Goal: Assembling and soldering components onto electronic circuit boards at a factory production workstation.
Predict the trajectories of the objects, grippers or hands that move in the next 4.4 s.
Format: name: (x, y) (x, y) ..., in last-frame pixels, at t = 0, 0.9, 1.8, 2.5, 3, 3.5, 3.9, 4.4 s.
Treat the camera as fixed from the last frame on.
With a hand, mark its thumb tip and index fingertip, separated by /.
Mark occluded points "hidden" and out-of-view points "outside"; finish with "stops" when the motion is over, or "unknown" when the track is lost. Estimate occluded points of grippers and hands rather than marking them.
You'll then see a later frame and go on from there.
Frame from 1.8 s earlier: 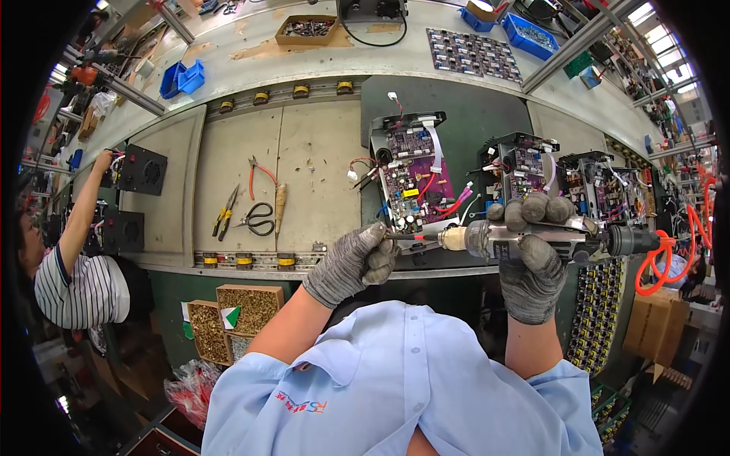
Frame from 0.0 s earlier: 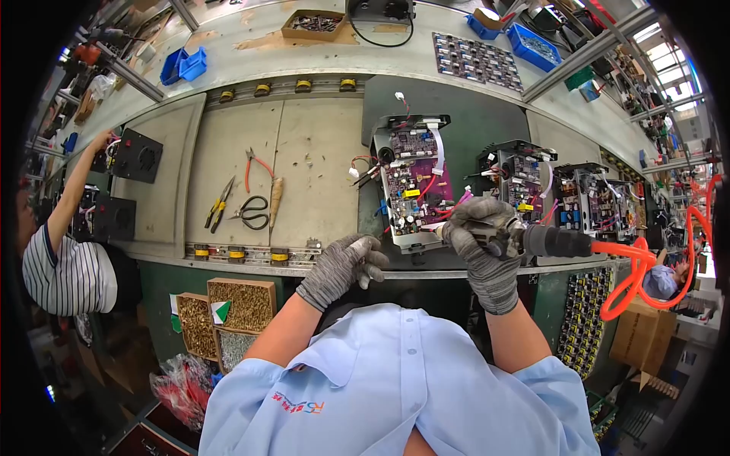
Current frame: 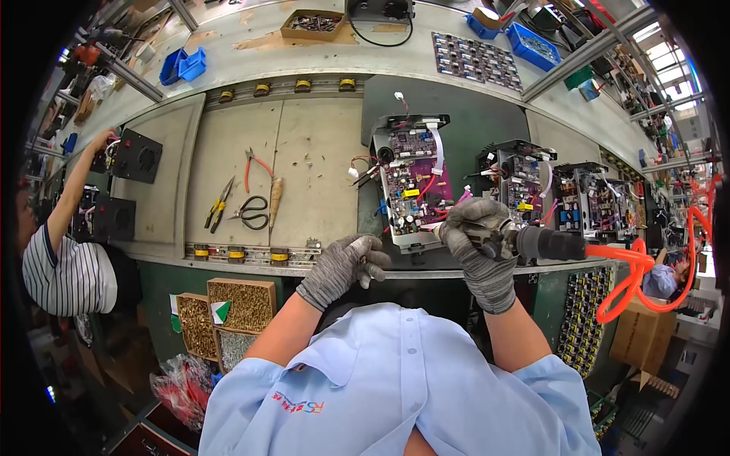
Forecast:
pneumatic screwdriver with orange hose: (508, 238) (624, 269) (636, 252) (631, 204) (613, 183) (600, 174) (595, 172) (594, 173)
black chassis with purple circuit board: (517, 182) (517, 182) (517, 182) (522, 199) stops
left hand: (366, 242)/(380, 245) (461, 240)/(464, 238) (525, 220)/(524, 234) (498, 195)/(487, 199) (500, 201)/(492, 204) stops
right hand: (451, 231)/(468, 210) (617, 275)/(640, 248) (628, 259)/(638, 234) (618, 200)/(625, 182) (597, 177)/(605, 160) (578, 171)/(583, 155) (569, 171)/(574, 153) (564, 172)/(573, 153)

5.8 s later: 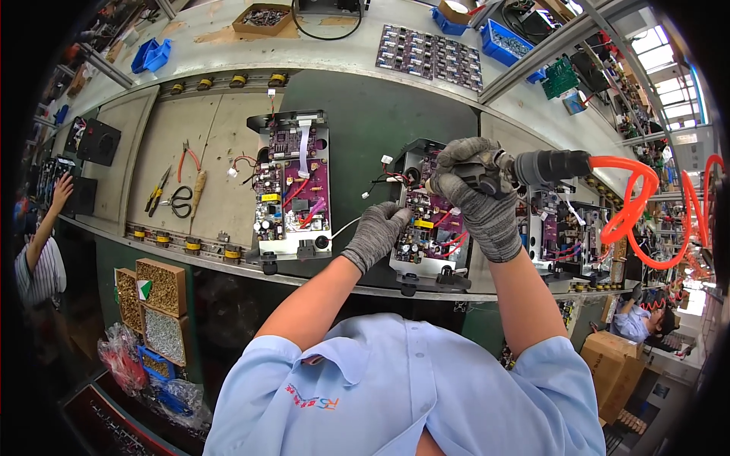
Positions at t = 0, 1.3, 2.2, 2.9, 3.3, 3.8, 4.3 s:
pneumatic screwdriver with orange hose: (504, 174) (553, 314) (549, 314) (535, 308) (529, 312) (555, 315) (549, 296)
left hand: (408, 211)/(403, 215) (367, 270)/(380, 265) (371, 281)/(375, 284) (369, 262)/(379, 274) (369, 255)/(376, 273) (398, 248)/(402, 274) (382, 231)/(384, 249)
right hand: (445, 181)/(457, 155) (518, 322)/(539, 290) (529, 324)/(550, 286) (506, 315)/(531, 277) (490, 321)/(517, 285) (520, 317)/(550, 289) (514, 295)/(540, 267)

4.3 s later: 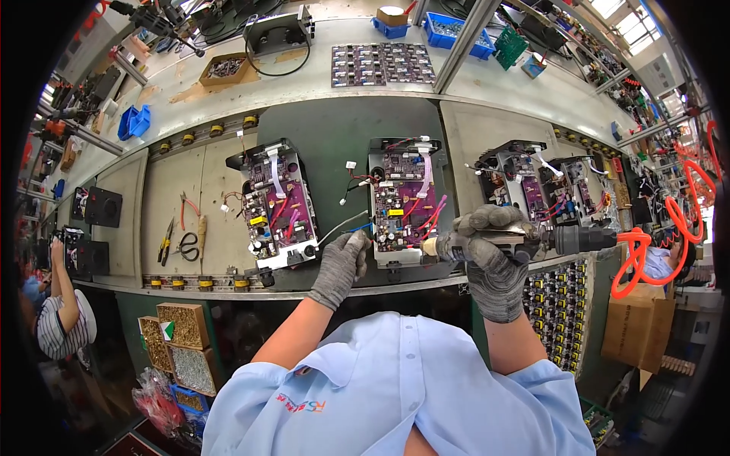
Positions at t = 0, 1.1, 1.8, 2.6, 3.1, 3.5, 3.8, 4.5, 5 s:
pneumatic screwdriver with orange hose: (513, 242) (474, 251) (465, 247) (454, 246) (452, 246) (488, 246) (538, 263) (527, 234) (518, 225)
left hand: (360, 230)/(368, 246) (380, 231)/(383, 243) (379, 228)/(382, 241) (376, 228)/(380, 242) (364, 234)/(367, 248) (332, 263)/(344, 253) (354, 259)/(373, 259) (359, 232)/(371, 232) (362, 222)/(372, 234)
right hand: (475, 250)/(495, 217) (430, 259)/(448, 231) (420, 253)/(434, 227) (401, 259)/(408, 240) (396, 259)/(406, 235) (426, 258)/(443, 230) (503, 280)/(534, 237) (514, 245)/(540, 202) (471, 240)/(506, 203)

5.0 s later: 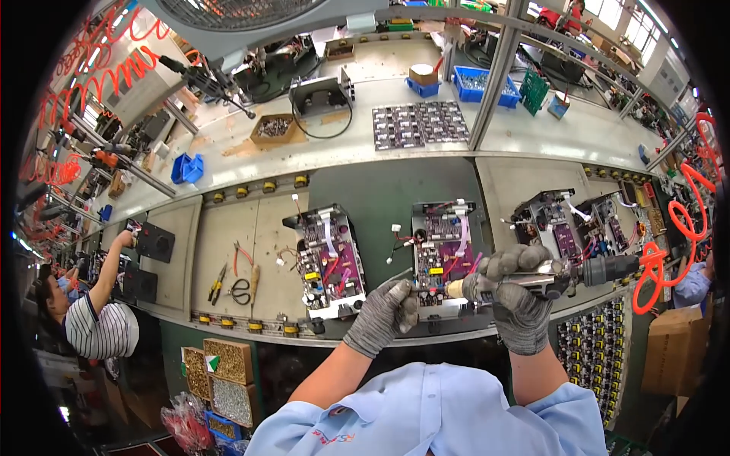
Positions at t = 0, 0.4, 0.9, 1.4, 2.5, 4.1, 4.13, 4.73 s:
pneumatic screwdriver with orange hose: (534, 279) (564, 278) (555, 272) (557, 269) (547, 265) (487, 201) (485, 201) (536, 236)
left hand: (405, 280)/(414, 291) (406, 265)/(417, 273) (405, 264)/(419, 277) (407, 258)/(421, 273) (411, 248)/(426, 276) (397, 296)/(406, 296) (397, 297)/(406, 297) (405, 295)/(413, 294)
right hand: (493, 295)/(523, 261) (524, 295)/(553, 262) (515, 289)/(539, 255) (522, 284)/(544, 251) (525, 285)/(556, 237) (448, 218)/(454, 197) (447, 218)/(453, 197) (496, 245)/(507, 219)

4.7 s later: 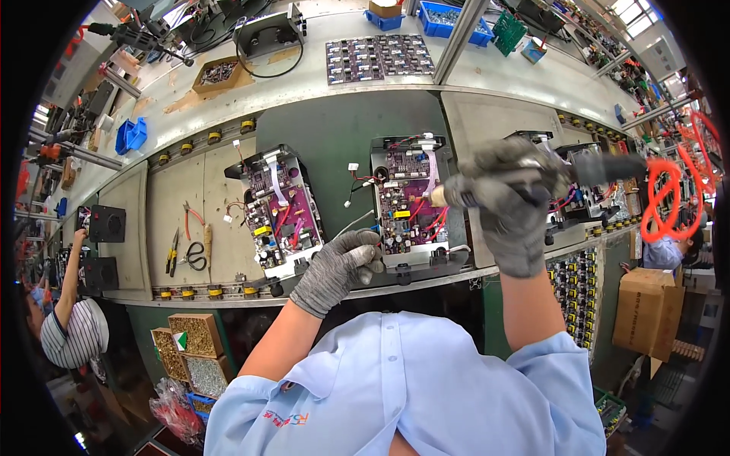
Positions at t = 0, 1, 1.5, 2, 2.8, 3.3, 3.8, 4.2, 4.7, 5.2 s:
pneumatic screwdriver with orange hose: (530, 180) (531, 247) (541, 259) (525, 242) (497, 242) (469, 220) (454, 226) (510, 308) (447, 283) (444, 269)
left hand: (369, 244)/(377, 242) (365, 240)/(381, 251) (374, 239)/(390, 253) (364, 247)/(380, 271) (340, 290)/(354, 307) (199, 406)/(208, 407) (215, 265)/(223, 257) (266, 196)/(274, 197) (277, 194)/(271, 191) (377, 170)/(382, 185)
right hand: (480, 188)/(495, 157) (502, 263)/(527, 214) (506, 277)/(537, 231) (473, 249)/(492, 220) (439, 250)/(447, 222) (436, 225)/(441, 200) (419, 237)/(428, 212) (491, 303)/(499, 307) (434, 288)/(436, 284) (440, 273)/(442, 270)

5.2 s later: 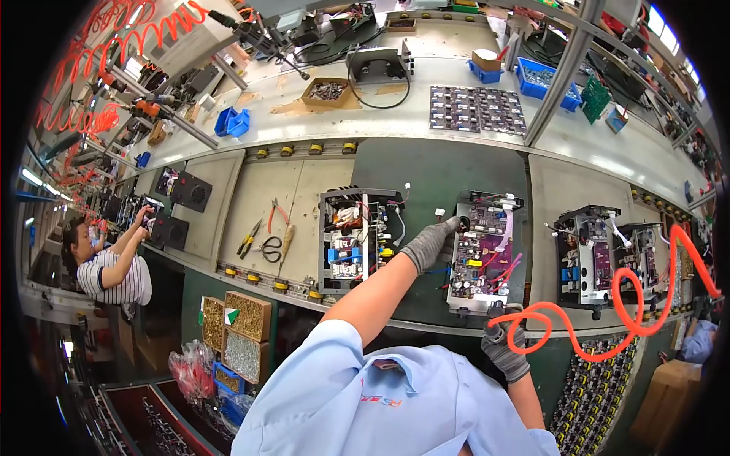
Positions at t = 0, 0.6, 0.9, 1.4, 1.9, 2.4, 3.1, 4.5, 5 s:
pneumatic screwdriver with orange hose: (497, 321) (538, 302) (514, 293) (429, 281) (314, 269) (319, 265) (335, 294) (362, 274) (379, 288)
black chassis with purple circuit board: (482, 253) (472, 222) (457, 216) stops
left hand: (461, 218)/(463, 233) (407, 229)/(403, 221) (341, 282)/(331, 281) (222, 320)/(214, 319) (221, 320)/(221, 320) (212, 325)/(216, 324) (237, 287)/(240, 288) (227, 281)/(230, 283) (261, 265)/(261, 265)
right hand: (493, 324)/(496, 322) (529, 311)/(532, 295) (499, 309)/(497, 291) (405, 291)/(424, 252) (303, 281)/(317, 248) (306, 283)/(321, 246) (319, 305)/(343, 275) (343, 289)/(360, 264) (353, 296)/(387, 277)

